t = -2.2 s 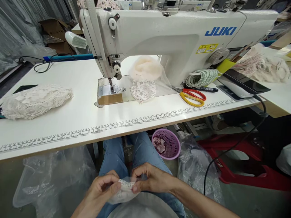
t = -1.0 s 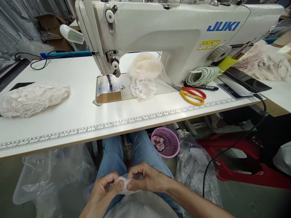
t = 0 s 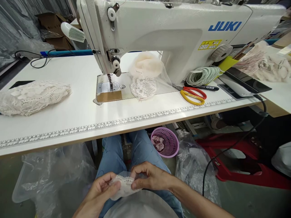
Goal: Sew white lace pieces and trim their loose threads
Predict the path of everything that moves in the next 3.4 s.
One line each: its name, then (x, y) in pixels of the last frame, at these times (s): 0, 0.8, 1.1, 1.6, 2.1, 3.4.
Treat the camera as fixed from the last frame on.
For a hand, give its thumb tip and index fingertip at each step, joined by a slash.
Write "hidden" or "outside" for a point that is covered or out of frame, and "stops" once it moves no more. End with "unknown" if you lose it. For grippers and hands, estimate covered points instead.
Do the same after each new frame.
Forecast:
white lace piece with sheer mesh: (124, 187) (121, 188) (125, 189) (127, 180) (126, 185) (129, 185)
left hand: (123, 178)/(122, 185) (125, 177)/(119, 187) (132, 178)/(122, 189) (130, 174)/(122, 186) (129, 178)/(126, 187) (128, 194)/(133, 192)
right hand: (132, 190)/(132, 188) (129, 177)/(129, 184) (141, 178)/(138, 185) (160, 162)/(158, 168) (132, 187)/(136, 178) (135, 182)/(135, 184)

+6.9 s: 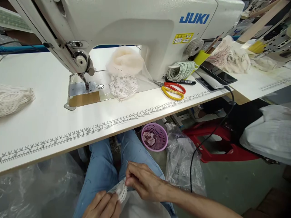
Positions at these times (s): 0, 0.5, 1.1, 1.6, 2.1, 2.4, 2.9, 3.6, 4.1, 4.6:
white lace piece with sheer mesh: (121, 193) (120, 192) (119, 191) (118, 193) (124, 187) (124, 189) (125, 201) (125, 185) (125, 183) (123, 187)
right hand: (126, 182)/(129, 186) (137, 166)/(136, 171) (127, 179)/(132, 182) (128, 177)/(131, 184) (136, 167)/(135, 171) (133, 182)/(131, 182) (136, 190)/(132, 199) (140, 188)/(133, 163) (133, 168)/(134, 176) (133, 174)/(132, 177)

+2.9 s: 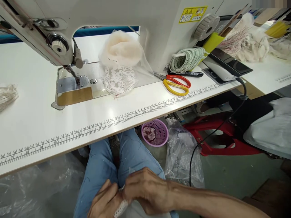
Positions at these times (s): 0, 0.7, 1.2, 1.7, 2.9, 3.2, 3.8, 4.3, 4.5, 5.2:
white lace piece with sheer mesh: (121, 207) (122, 189) (121, 189) (119, 194) (120, 195) (119, 196) (121, 192) (118, 200) (116, 201) (110, 203)
left hand: (118, 209)/(124, 192) (131, 182)/(131, 180) (121, 180)/(124, 190) (120, 180)/(123, 192) (122, 182)/(119, 202) (122, 184)/(117, 203) (121, 188)/(113, 205) (114, 187)/(113, 203) (112, 194)/(112, 205) (106, 197)/(110, 201)
right hand: (133, 195)/(128, 206) (138, 191)/(130, 165) (129, 174)/(131, 180) (130, 178)/(129, 182) (139, 178)/(138, 176) (132, 184)/(132, 190) (148, 164)/(143, 154) (128, 214)/(128, 195) (128, 213)/(127, 195) (114, 202)/(119, 194)

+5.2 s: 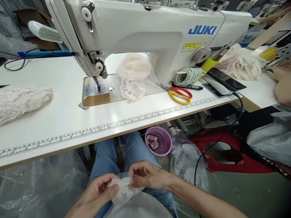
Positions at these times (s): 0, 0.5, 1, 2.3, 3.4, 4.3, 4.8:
white lace piece with sheer mesh: (124, 190) (123, 190) (122, 189) (75, 135) (93, 95) (92, 92) (89, 84)
left hand: (121, 182)/(121, 190) (125, 184)/(123, 195) (124, 184)/(122, 191) (88, 118)/(83, 125) (97, 86)/(99, 88) (89, 82)/(95, 90) (92, 88)/(102, 94)
right hand: (129, 186)/(130, 184) (135, 203)/(129, 188) (130, 193)/(127, 186) (97, 128)/(98, 133) (101, 90)/(99, 92) (102, 90)/(101, 90) (101, 89)/(102, 91)

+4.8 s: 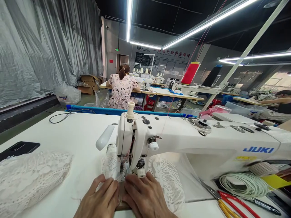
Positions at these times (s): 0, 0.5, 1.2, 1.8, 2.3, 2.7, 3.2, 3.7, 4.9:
white lace piece with sheer mesh: (114, 173) (112, 169) outside hidden hidden hidden hidden hidden hidden
left hand: (118, 192)/(124, 191) (120, 188)/(123, 190) (103, 202)/(113, 198) unknown
right hand: (126, 190)/(125, 187) (123, 191)/(125, 182) (117, 213)/(126, 189) unknown

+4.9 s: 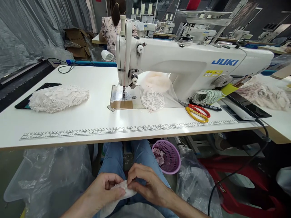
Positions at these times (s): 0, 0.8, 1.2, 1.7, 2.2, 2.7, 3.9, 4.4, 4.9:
white lace piece with sheer mesh: (121, 194) (123, 193) (124, 192) (124, 185) (125, 181) (112, 146) (123, 107) (121, 100) (120, 97)
left hand: (131, 189)/(126, 193) (130, 190)/(126, 193) (129, 184)/(125, 193) (124, 178)/(123, 188) (126, 169)/(122, 179) (117, 134)/(112, 140) (119, 103)/(123, 104) (122, 92)/(123, 90) unknown
right hand: (128, 184)/(127, 187) (129, 180)/(129, 184) (128, 181)/(129, 182) (130, 193)/(131, 188) (127, 180)/(131, 180) (117, 145)/(124, 149) (129, 102)/(127, 103) (126, 103)/(126, 99) (126, 103)/(126, 99)

